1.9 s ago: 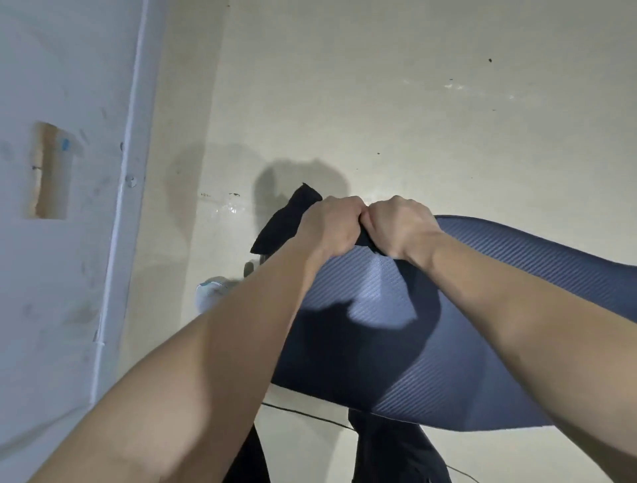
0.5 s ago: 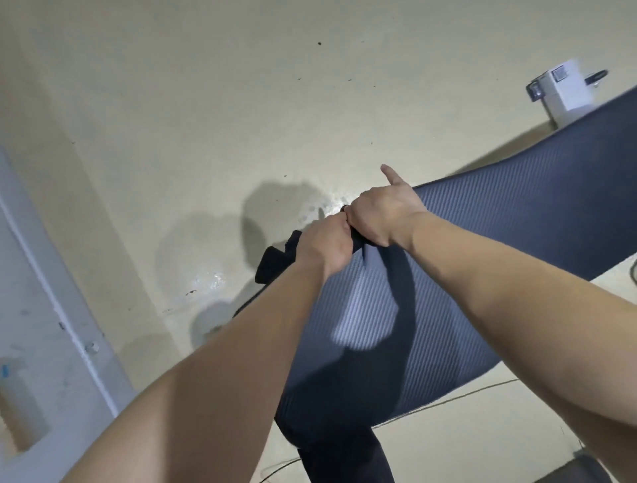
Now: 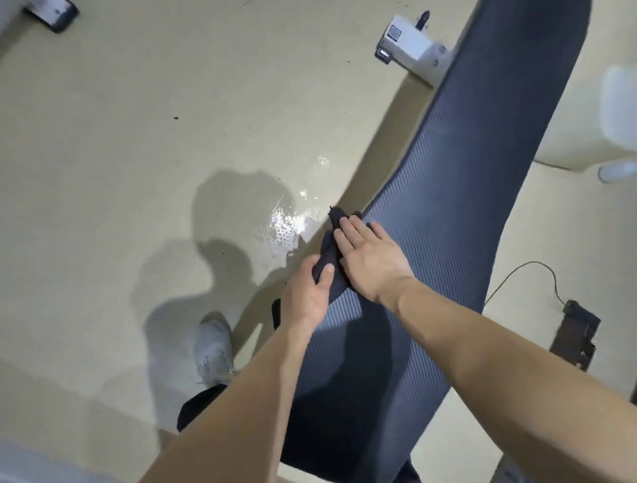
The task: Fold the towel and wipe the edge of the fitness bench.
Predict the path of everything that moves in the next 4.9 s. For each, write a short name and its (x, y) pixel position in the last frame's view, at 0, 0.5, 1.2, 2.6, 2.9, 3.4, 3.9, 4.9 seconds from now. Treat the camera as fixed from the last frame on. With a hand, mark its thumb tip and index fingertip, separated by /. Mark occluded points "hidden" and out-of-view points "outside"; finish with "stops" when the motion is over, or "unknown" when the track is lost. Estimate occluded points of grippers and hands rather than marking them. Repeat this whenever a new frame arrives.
black towel: (332, 257) (355, 277) (435, 162) (423, 188) (454, 130) (441, 147) (425, 186) (496, 34)
left hand: (327, 264)/(320, 260) (333, 272)/(325, 266) (411, 138)/(406, 161) (400, 169)/(394, 196) (431, 112)/(422, 134) (421, 140)/(414, 153) (405, 165)/(399, 165) (477, 20)/(462, 32)
right hand: (348, 251)/(342, 224) (349, 311)/(356, 288) (404, 167)/(428, 140) (391, 191)/(419, 169) (423, 130)/(448, 111) (414, 152)/(440, 130) (399, 190)/(427, 167) (470, 41)/(502, 16)

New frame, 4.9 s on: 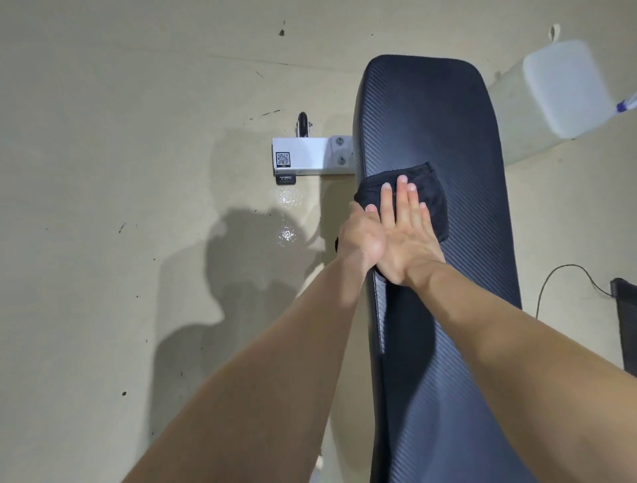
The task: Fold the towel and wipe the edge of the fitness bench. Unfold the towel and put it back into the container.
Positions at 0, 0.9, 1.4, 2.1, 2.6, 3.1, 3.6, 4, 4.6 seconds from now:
black towel: (398, 207) (398, 172) (404, 71) (452, 63) (368, 89) (381, 226) (467, 324) outside (475, 249)
left hand: (369, 207)/(357, 204) (360, 176)/(363, 194) (368, 68)/(371, 89) (448, 46)/(438, 68) (346, 118)/(358, 119) (357, 246)/(334, 243) (461, 306)/(492, 290) (562, 220)/(558, 191) (494, 142)/(486, 140)
right hand: (374, 232)/(393, 187) (375, 203)/(388, 151) (377, 85)/(396, 43) (442, 55)/(450, 73) (346, 100)/(352, 117) (365, 266)/(360, 245) (491, 296)/(494, 332) outside (564, 291)/(584, 296)

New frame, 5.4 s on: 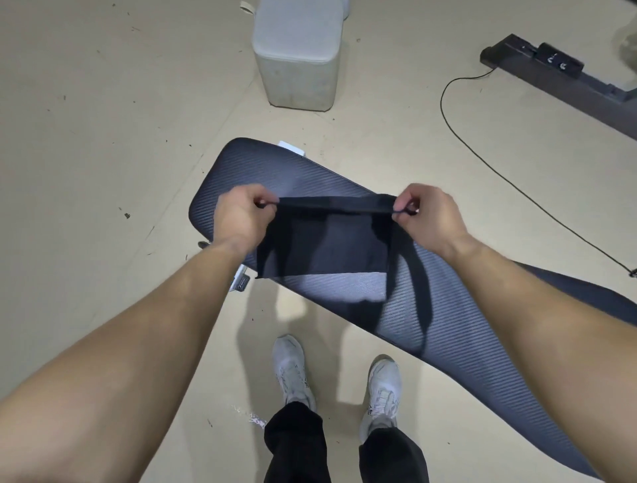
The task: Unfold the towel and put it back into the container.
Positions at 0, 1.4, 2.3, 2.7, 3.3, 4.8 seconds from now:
black towel: (324, 235) (326, 249) (337, 246) (332, 247) (317, 202) outside
left hand: (270, 205)/(278, 201) (268, 227)/(266, 232) (333, 219)/(326, 223) (330, 225)/(332, 218) (285, 206)/(297, 174) outside
right hand: (400, 216)/(398, 213) (384, 232)/(393, 231) (342, 229)/(347, 229) (335, 229)/(330, 223) (313, 151)/(307, 158) outside

